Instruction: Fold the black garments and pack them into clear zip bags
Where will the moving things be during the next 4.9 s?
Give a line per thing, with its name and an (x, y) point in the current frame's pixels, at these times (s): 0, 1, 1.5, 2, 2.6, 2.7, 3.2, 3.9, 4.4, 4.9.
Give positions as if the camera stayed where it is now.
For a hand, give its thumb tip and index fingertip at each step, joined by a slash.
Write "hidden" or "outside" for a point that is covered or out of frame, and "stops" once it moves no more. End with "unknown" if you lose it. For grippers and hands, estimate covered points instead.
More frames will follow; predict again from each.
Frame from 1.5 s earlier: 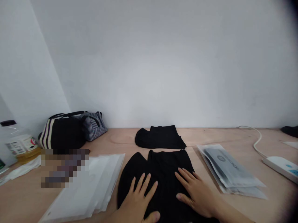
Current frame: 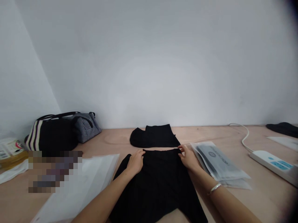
black fabric balaclava: (157, 184) (157, 185) (158, 190) (158, 192) (155, 173) (155, 175) (160, 174) (168, 171) (167, 170) (152, 169)
left hand: (142, 156)/(146, 153) (151, 206)/(150, 178) outside/(133, 222) (117, 204)/(121, 204) (143, 165)/(145, 157) (148, 171)/(146, 160) (129, 175)/(128, 162) (160, 170)/(158, 152) (157, 192)/(150, 162) unknown
right hand: (181, 153)/(179, 147) (170, 192)/(164, 169) outside/(192, 219) (215, 215)/(204, 212) (169, 162)/(166, 157) (164, 174)/(162, 161) (143, 182)/(145, 164) (183, 166)/(183, 156) (180, 162)/(179, 154) (140, 169)/(141, 155)

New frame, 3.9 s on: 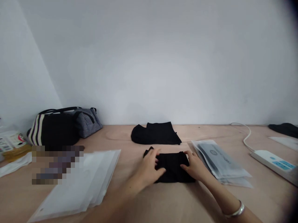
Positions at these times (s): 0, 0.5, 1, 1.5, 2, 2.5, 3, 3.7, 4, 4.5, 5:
black fabric balaclava: (169, 167) (168, 166) (153, 165) (161, 170) (158, 168) (161, 171) (164, 165) (171, 167) (174, 160) (170, 166) (172, 168)
frosted zip bag with logo: (71, 185) (71, 185) (71, 185) (71, 185) (71, 185) (71, 185) (71, 185) (101, 170) (146, 173) stops
left hand: (161, 166)/(160, 149) (158, 187)/(151, 158) unknown
right hand: (183, 163)/(184, 153) (181, 159)/(180, 151) (141, 165)/(142, 151) (166, 188)/(162, 164) (171, 177)/(161, 166) (170, 165)/(166, 157) (165, 171)/(165, 161) (173, 187)/(164, 163) (170, 165)/(169, 154) (165, 168)/(160, 159) (162, 174)/(157, 162)

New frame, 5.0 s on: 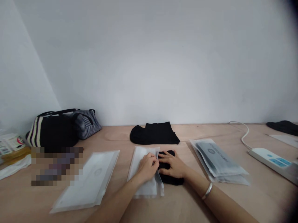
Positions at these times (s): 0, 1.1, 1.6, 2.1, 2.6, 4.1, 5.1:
black fabric balaclava: (170, 168) (164, 179) (160, 180) (161, 179) (161, 176) (158, 167) (159, 167)
frosted zip bag with logo: (145, 172) (151, 161) (154, 160) (155, 161) (156, 163) (157, 163) (158, 166)
left hand: (157, 161)/(158, 167) (162, 191)/(163, 169) (156, 185)/(163, 171) (154, 186)/(161, 174) (154, 183)/(160, 174) (147, 175)/(157, 164) (137, 179)/(138, 182)
right hand: (160, 173)/(156, 162) (172, 193)/(161, 168) (170, 186)/(163, 169) (174, 184)/(164, 173) (176, 178)/(165, 172) (160, 171)/(158, 168) (179, 179)/(182, 184)

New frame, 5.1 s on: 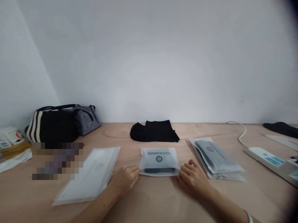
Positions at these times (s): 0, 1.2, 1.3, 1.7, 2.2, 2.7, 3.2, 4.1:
black fabric balaclava: (159, 164) (159, 166) (159, 165) (164, 155) (218, 154) hidden hidden hidden
black fabric balaclava: (155, 132) (155, 132) (155, 132) (155, 132) (155, 132) (155, 132) (154, 134) (155, 174)
frosted zip bag with logo: (159, 162) (159, 165) (159, 164) (164, 154) (219, 155) stops
left hand: (138, 174)/(139, 177) (138, 150)/(138, 143) (136, 149)/(137, 144) (135, 148)/(137, 145) (145, 155)/(143, 150) (142, 142)/(143, 138) (138, 141)/(139, 142) (153, 192)/(153, 169)
right hand: (179, 175)/(181, 179) (160, 189)/(153, 164) (159, 184)/(150, 168) (164, 163)/(153, 156) (198, 148)/(197, 142) (171, 141)/(168, 140) (174, 146)/(173, 147) (168, 186)/(164, 166)

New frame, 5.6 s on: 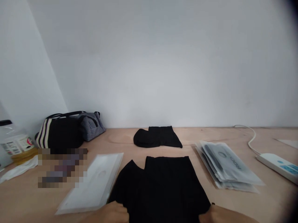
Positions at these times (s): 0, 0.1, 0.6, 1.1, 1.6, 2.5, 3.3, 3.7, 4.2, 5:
black fabric balaclava: hidden hidden (161, 172) (160, 172) (162, 171) (170, 167) (156, 166) (160, 168) (161, 170) (163, 177)

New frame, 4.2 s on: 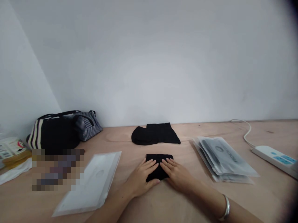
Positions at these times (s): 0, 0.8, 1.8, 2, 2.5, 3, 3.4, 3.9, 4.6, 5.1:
black fabric balaclava: (159, 167) (160, 175) (173, 167) (173, 167) (178, 158) (171, 167) (172, 168) (167, 185) (162, 178) (162, 174)
frosted zip bag with logo: (92, 183) (92, 183) (90, 183) (97, 176) (146, 169) (146, 170) (147, 169) (155, 162) stops
left hand: (158, 182)/(160, 164) (156, 172)/(158, 159) (116, 167)/(114, 171) (118, 163)/(118, 168) (159, 163)/(159, 169) (158, 164)/(159, 169) (158, 161)/(161, 166) (163, 173)/(165, 174) (159, 185)/(162, 174) (157, 180)/(161, 171)
right hand: (167, 178)/(160, 164) (165, 176)/(158, 163) (171, 187)/(165, 162) (170, 187)/(165, 162) (174, 162)/(171, 154) (165, 167)/(161, 158) (161, 173)/(156, 161) (171, 180)/(171, 173) (170, 185)/(164, 171) (174, 183)/(165, 168)

